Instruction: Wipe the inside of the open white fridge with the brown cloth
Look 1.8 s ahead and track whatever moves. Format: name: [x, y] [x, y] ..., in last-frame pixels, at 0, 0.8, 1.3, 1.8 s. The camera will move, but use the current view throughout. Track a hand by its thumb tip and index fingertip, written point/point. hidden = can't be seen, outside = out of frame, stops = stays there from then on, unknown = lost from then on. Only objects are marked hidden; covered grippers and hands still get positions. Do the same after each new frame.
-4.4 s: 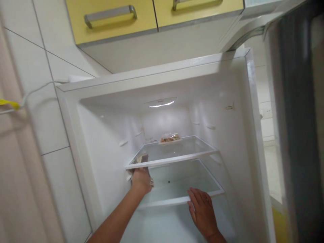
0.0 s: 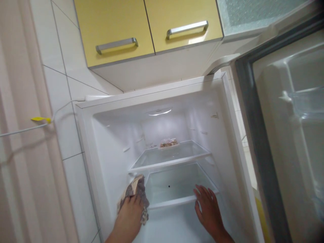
brown patterned cloth: [135, 197] hidden hidden [164, 160]
right hand: [199, 201]/[192, 192] [203, 200]/[197, 191] stops

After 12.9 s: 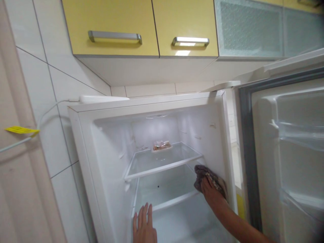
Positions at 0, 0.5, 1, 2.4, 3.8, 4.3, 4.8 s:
brown patterned cloth: [210, 182] [192, 201] [189, 174] [167, 164] [151, 160] [171, 162] [190, 163]
left hand: [148, 227]/[151, 206] [145, 231]/[151, 207] [147, 217]/[150, 206] [133, 176]/[140, 177] [134, 177]/[141, 176] [134, 176]/[141, 177] [133, 176]/[140, 179]
right hand: [208, 191]/[198, 183] [194, 192]/[191, 185] [200, 169]/[193, 163] [178, 158]/[169, 156] [159, 149]/[154, 148] unknown

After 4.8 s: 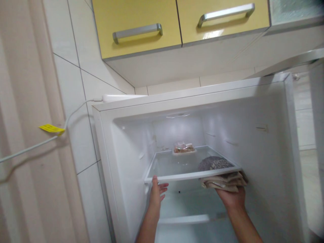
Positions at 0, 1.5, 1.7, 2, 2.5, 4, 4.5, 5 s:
brown patterned cloth: [220, 173] [200, 158] [205, 158] [217, 169] [163, 173] [220, 165] [210, 152] [207, 149]
right hand: [230, 174]/[229, 166] [210, 150]/[205, 152] [215, 153]/[212, 152] [225, 171]/[222, 164] [169, 166]/[163, 163] [203, 163]/[207, 156] [197, 149]/[199, 148] [196, 148]/[198, 146]

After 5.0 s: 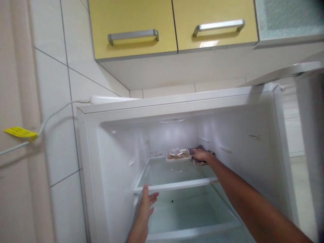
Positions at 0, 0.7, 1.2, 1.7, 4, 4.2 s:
brown patterned cloth: [201, 155] [212, 176] [153, 183] [155, 183] hidden [155, 169]
left hand: [145, 186]/[152, 188] [146, 185]/[156, 189] [162, 219]/[165, 217] [169, 174]/[162, 168] unknown
right hand: [190, 154]/[193, 152] [198, 170]/[197, 170] [141, 176]/[148, 170] [208, 166]/[205, 168] [216, 175]/[210, 173] [216, 175]/[210, 173]

